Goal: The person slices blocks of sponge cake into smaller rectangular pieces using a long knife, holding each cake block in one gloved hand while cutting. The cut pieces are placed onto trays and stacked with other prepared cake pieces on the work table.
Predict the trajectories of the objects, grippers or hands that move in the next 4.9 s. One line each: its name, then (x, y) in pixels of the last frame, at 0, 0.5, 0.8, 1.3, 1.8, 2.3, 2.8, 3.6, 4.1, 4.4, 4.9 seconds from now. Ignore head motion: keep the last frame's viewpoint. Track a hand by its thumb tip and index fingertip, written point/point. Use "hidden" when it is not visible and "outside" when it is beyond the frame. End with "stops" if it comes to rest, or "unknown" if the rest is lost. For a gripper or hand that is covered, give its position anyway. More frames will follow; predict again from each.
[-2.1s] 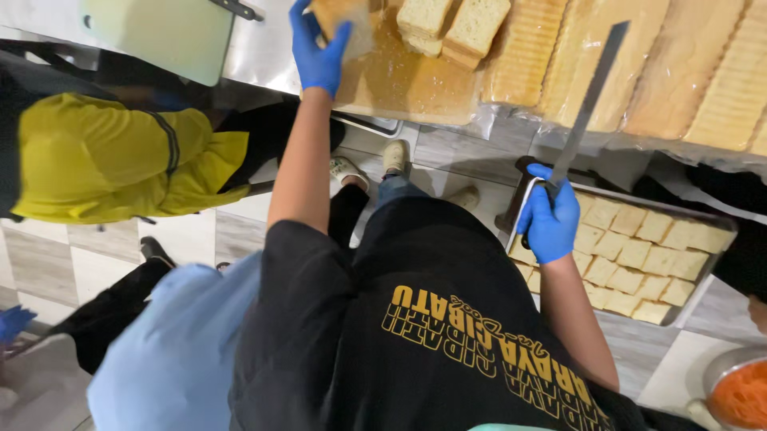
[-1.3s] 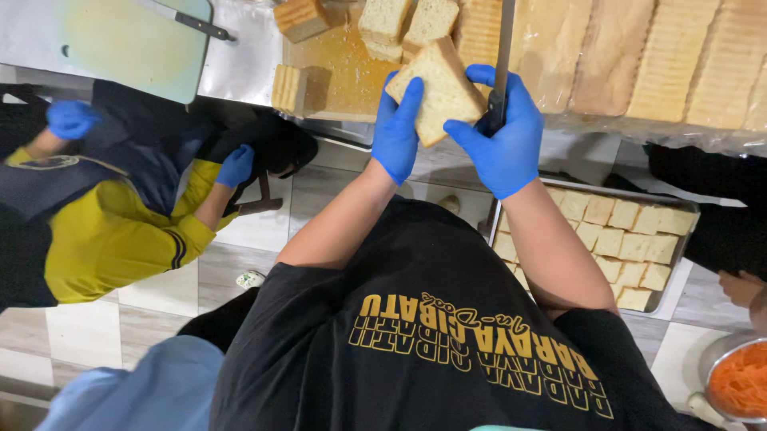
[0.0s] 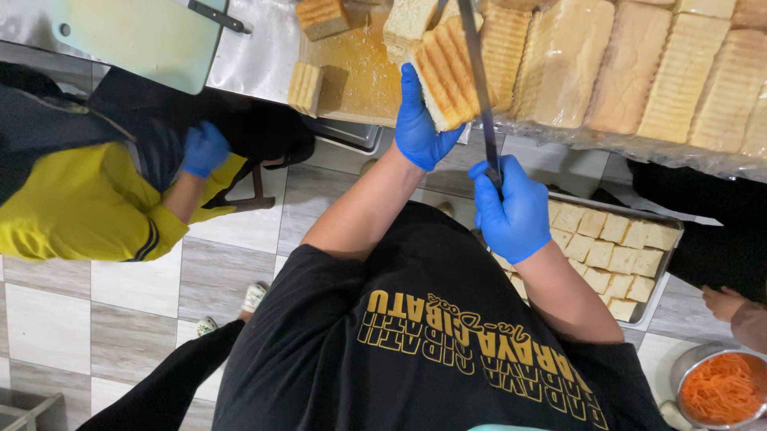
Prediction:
long serrated knife with black handle: (482, 90) (472, 91) (478, 93) (476, 102) (490, 125) (488, 142) (486, 161) (466, 95) (539, 127) (554, 121) (504, 90)
cake block with golden striped crust: (453, 74) (450, 78) (451, 79) (458, 101) (460, 124) (461, 148) (474, 168) (467, 141) (419, 103) (414, 86) (414, 86)
pale yellow ridged cake block: (306, 87) (306, 87) (306, 87) (306, 87) (306, 87) (306, 87) (306, 87) (306, 87) (306, 87) (289, 89) (337, 105)
left hand: (405, 71)/(451, 47) (404, 75)/(453, 53) (411, 82)/(451, 54) (443, 122)/(453, 68) (451, 154)/(461, 77) (456, 169)/(480, 126) (477, 201)/(494, 133) (472, 146)/(479, 102) (426, 95)/(393, 85) (377, 86)/(352, 68) (356, 131)/(334, 94)
right hand: (480, 176)/(476, 175) (478, 182)/(475, 180) (481, 178)/(480, 179) (477, 191)/(472, 188) (493, 213)/(488, 208) (491, 220)/(493, 196) (489, 225)/(493, 200) (469, 195)/(461, 194) (508, 186)/(494, 187) (519, 186)/(504, 184) (470, 169)/(465, 164)

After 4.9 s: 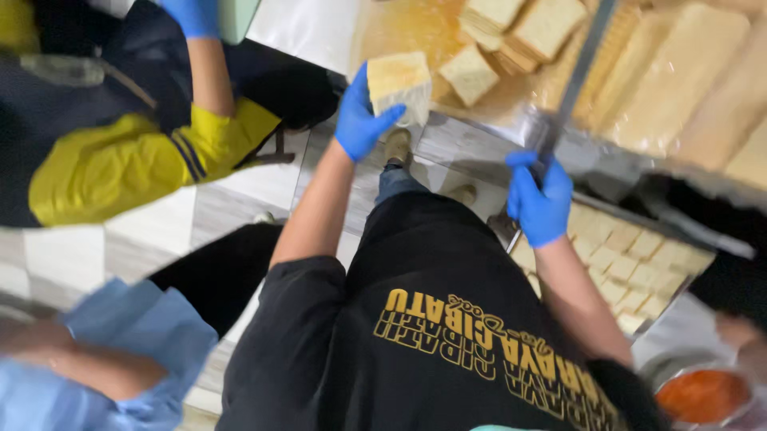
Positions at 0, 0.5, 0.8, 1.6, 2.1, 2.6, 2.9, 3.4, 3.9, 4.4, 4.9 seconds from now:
long serrated knife with black handle: (575, 84) (589, 84) (594, 56) (590, 70) (576, 73) (578, 94) (532, 80) (621, 94) (590, 98) (574, 49) (594, 41)
pale yellow ridged cake block: (399, 86) (539, 127) (548, 113) (615, 110) (617, 94) (575, 130) (528, 115) (409, 45) (437, 41) stops
cake block with brown crust: outside outside outside outside outside outside outside outside outside outside (522, 25)
left hand: (399, 107)/(380, 61) (476, 120)/(497, 76) (495, 91)/(540, 66) (536, 108)/(555, 43) (544, 128)/(560, 40) (566, 166)/(587, 81) (539, 144)/(548, 78) (442, 56)/(415, 28) outside (426, 52)/(450, 19) (475, 43)/(519, 26)
right hand: (519, 166)/(514, 159) (554, 99)/(556, 93) (573, 97)/(580, 84) (546, 162)/(557, 158) (545, 178)/(549, 171) (543, 197)/(544, 179) (515, 182)/(515, 174) (546, 155)/(539, 145) (535, 161)/(526, 151) (497, 134)/(514, 104) (557, 73)/(553, 71)

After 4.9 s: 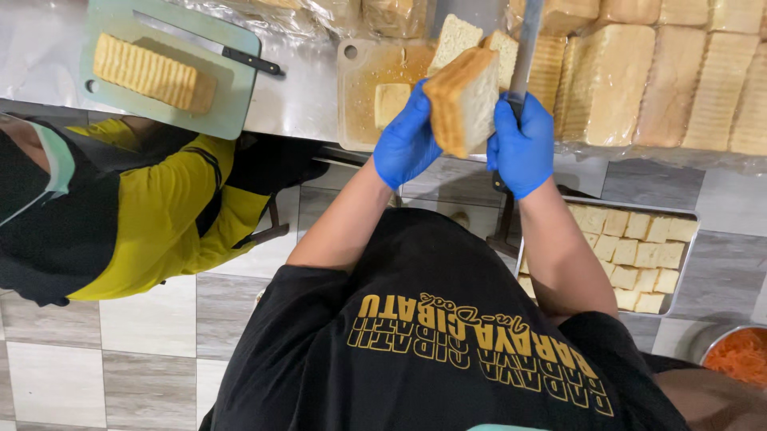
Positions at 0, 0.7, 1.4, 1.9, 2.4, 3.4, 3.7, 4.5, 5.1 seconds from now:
long serrated knife with black handle: (521, 72) (444, 83) (471, 90) (463, 110) (455, 102) (361, 134) (347, 122) (323, 91) (323, 91)
pale yellow ridged cake block: (392, 105) (392, 105) (392, 105) (392, 105) (392, 105) (392, 105) (392, 105) (407, 107) (566, 207)
cake block with brown crust: (463, 101) (444, 84) (456, 106) (443, 102) (448, 122) (329, 123) (323, 161) (337, 141) (441, 207)
left hand: (419, 98)/(452, 73) (411, 83)/(450, 65) (432, 118)/(447, 72) (440, 135)/(444, 75) (460, 163)/(467, 97) (322, 139)/(320, 113) (304, 157)/(321, 143) (305, 133)/(324, 124) (406, 189)/(415, 194)
right hand: (498, 105)/(495, 104) (462, 175)/(474, 174) (474, 173)/(481, 165) (478, 197)/(483, 197) (477, 203)/(480, 189) (395, 186)/(393, 185) (382, 174)/(380, 147) (404, 148)/(389, 95) (464, 221)/(465, 198)

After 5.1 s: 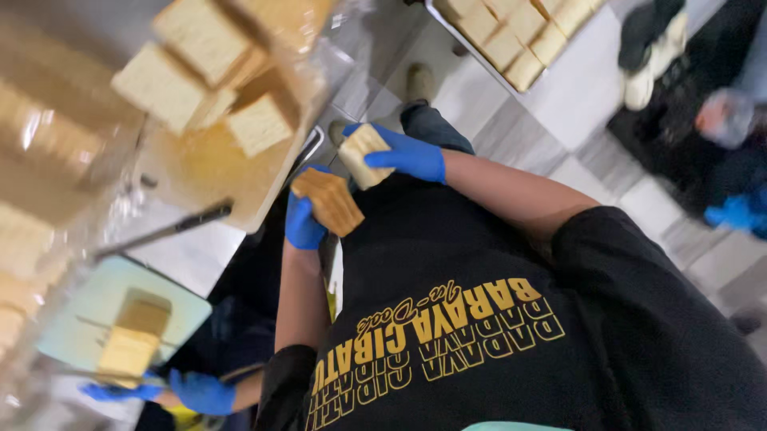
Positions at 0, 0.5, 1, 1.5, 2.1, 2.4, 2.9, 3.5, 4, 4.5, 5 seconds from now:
pale yellow ridged cake block: (366, 156) (555, 37) outside outside outside (502, 3) outside outside outside (493, 12) (490, 20)
cake block with brown crust: (328, 201) (413, 118) (447, 49) (438, 14) (443, 20) (458, 65) (473, 62) (469, 66) (460, 66) (469, 62) (490, 74)
left hand: (304, 194)/(320, 172) (400, 86)/(416, 91) (438, 5)/(442, 16) outside outside (446, 23)/(462, 29) (444, 30)/(476, 30) (442, 33)/(472, 36) (433, 33)/(462, 33) (440, 29)/(468, 26) (491, 36)/(491, 32)
right hand: (366, 163)/(347, 133) (519, 53)/(543, 19) (478, 28)/outside (460, 7)/outside (489, 1)/outside (484, 47)/outside (474, 32)/outside (479, 17)/outside (481, 41)/outside (490, 24)/outside (509, 69)/(480, 78)

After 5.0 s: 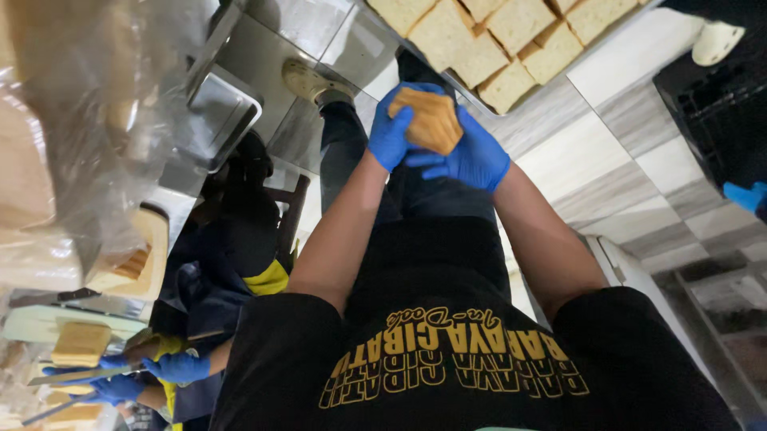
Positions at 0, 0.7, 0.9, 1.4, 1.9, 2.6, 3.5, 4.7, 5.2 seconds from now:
cake block with golden striped crust: (129, 265) (129, 265) (129, 265) (112, 224) (188, 276) (496, 141) (494, 109) hidden hidden
cake block with brown crust: (428, 120) (480, 73) (475, 81) (460, 106) stops
left hand: (416, 94)/(430, 64) (474, 77)/(462, 45) (463, 111)/(460, 83) (163, 194)/(52, 243) (227, 284)/(151, 230) (385, 159)/(380, 141) (503, 121)/(478, 91) unknown
right hand: (461, 105)/(424, 105) (484, 59)/(521, 28) (471, 47)/(504, 13) (389, 117)/(381, 84) (248, 289)/(152, 233) (481, 134)/(501, 93) (510, 95)/(539, 71) (170, 228)/(102, 199) unknown

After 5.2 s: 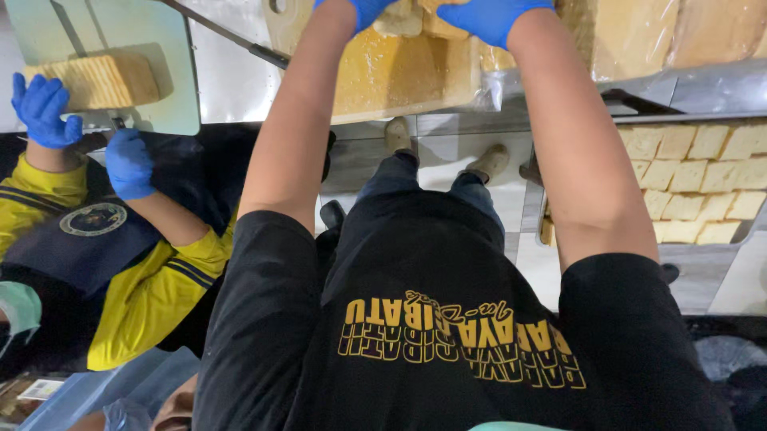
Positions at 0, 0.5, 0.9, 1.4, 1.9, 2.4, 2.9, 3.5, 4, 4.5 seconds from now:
white cake block with tan edges: hidden (434, 1) (549, 208) (585, 190) (614, 176) (638, 164) stops
pale cream cake block: hidden outside outside (350, 176) (411, 188) (601, 221) (595, 197) (595, 191) (611, 190) (607, 185)

